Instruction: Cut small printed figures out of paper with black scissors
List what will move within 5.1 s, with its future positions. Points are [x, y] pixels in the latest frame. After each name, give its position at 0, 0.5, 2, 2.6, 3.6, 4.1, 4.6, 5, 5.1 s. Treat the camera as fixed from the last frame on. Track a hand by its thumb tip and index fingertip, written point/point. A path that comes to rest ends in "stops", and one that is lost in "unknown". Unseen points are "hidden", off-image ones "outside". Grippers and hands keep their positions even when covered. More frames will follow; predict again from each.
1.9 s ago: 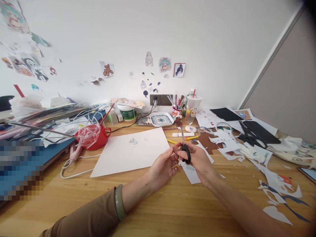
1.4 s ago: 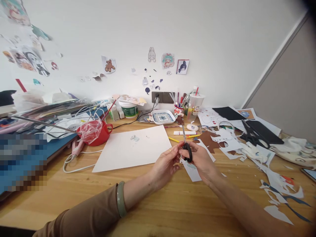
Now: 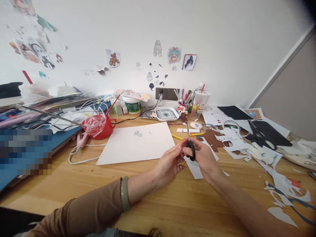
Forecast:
black-handled scissors: [190, 143] [193, 141] [184, 148] [188, 146] [185, 146] [186, 146] [186, 146] [187, 147] [185, 149]
tiny red paper cutout: [182, 147] [183, 146] [180, 150] [180, 149] [179, 149] [181, 149] [180, 150] [175, 138] [174, 136]
left hand: [182, 145]/[187, 140] [182, 147]/[184, 141] [180, 149]/[181, 150] [180, 147]/[181, 148] [177, 151]/[181, 150] [178, 152]/[183, 151] [179, 150]/[181, 151] [174, 137]/[176, 140] [174, 136]/[174, 140]
right hand: [183, 149]/[182, 140] [185, 146]/[186, 138] [185, 151]/[182, 140] [181, 150]/[182, 139] [181, 151]/[181, 141] [181, 151]/[181, 140] [181, 151]/[180, 141] [181, 150]/[179, 147] [179, 152]/[177, 149]

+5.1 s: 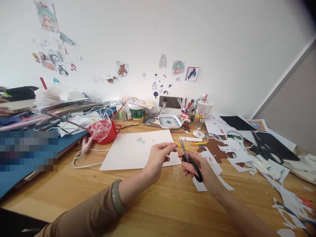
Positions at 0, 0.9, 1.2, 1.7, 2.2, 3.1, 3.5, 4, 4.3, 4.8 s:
black-handled scissors: [188, 159] [188, 155] [191, 153] [191, 153] [192, 153] [190, 154] [186, 161] stops
tiny red paper cutout: [177, 145] [175, 148] [181, 154] [182, 156] [183, 158] [182, 158] [178, 147] stops
left hand: [177, 145]/[178, 149] [176, 146]/[177, 149] [181, 153]/[183, 155] [181, 155]/[182, 156] [181, 156]/[184, 158] [180, 158]/[182, 158] [177, 145]/[177, 148] stops
right hand: [182, 162]/[180, 158] [179, 159]/[180, 150] [182, 156]/[185, 147] [182, 157]/[185, 147] [183, 158]/[186, 148] [182, 159]/[184, 148] [178, 162]/[177, 158] [176, 164]/[176, 157] [176, 166]/[176, 157] [177, 164]/[177, 159]

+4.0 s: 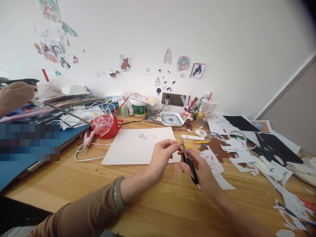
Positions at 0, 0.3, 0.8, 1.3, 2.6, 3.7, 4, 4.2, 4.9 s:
black-handled scissors: [187, 160] [187, 159] [188, 159] [188, 159] [189, 159] [189, 159] [190, 159] [190, 159] [193, 155]
tiny red paper cutout: [181, 144] [180, 144] [180, 144] [180, 144] [180, 144] [180, 144] [180, 144] [180, 145] [135, 142]
left hand: [181, 143]/[181, 149] [181, 144]/[181, 148] [181, 144]/[181, 148] [181, 144]/[180, 148] [181, 144]/[181, 148] [180, 144]/[180, 148] [180, 144]/[180, 147] [181, 145]/[181, 148] [136, 142]/[136, 143]
right hand: [180, 161]/[179, 155] [179, 163]/[179, 154] [180, 162]/[180, 157] [180, 162]/[180, 155] [181, 163]/[181, 157] [182, 163]/[182, 157] [181, 162]/[182, 157] [182, 162]/[181, 156] [186, 156]/[186, 155]

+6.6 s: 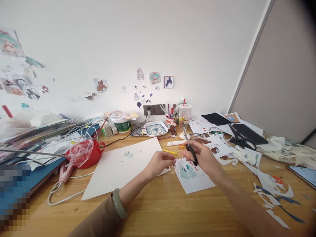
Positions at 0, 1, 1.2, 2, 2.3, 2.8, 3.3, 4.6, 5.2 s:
black-handled scissors: [189, 147] [182, 157] [183, 158] [184, 155] [182, 155] stops
tiny red paper cutout: [176, 160] [176, 160] [176, 161] [156, 151] [125, 152] [125, 151] hidden hidden hidden
left hand: [175, 162]/[177, 163] [179, 161]/[177, 161] [180, 164]/[178, 162] [156, 154]/[156, 154] [127, 147]/[127, 146] [126, 150]/[125, 149] unknown
right hand: [182, 151]/[181, 145] [178, 163]/[176, 152] [179, 162]/[176, 151] [177, 158]/[179, 150] [176, 160]/[177, 151] stops

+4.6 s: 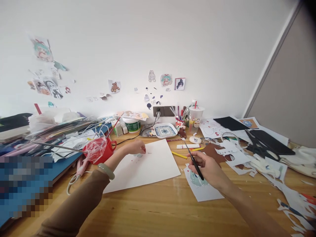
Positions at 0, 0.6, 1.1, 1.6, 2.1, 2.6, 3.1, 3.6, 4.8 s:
black-handled scissors: [194, 161] [194, 162] [194, 161] [194, 161] [194, 161] [194, 162] [194, 162] [194, 161] [192, 170]
tiny pale paper cutout: [150, 153] [150, 153] [150, 153] [151, 153] [148, 151] [148, 153] [143, 157] hidden hidden
left hand: [147, 151]/[147, 149] [148, 151]/[148, 149] [145, 153]/[145, 151] [152, 152]/[152, 150] [149, 151]/[149, 149] [149, 153]/[148, 150] [144, 155]/[143, 155] [144, 151]/[142, 151] [176, 153]/[174, 152]
right hand: [188, 165]/[187, 156] [188, 165]/[186, 156] [188, 165]/[187, 156] [188, 165]/[187, 156] [187, 165]/[188, 156] [188, 166]/[188, 157] [188, 166]/[187, 157] [187, 164]/[187, 155] [183, 172]/[181, 166]

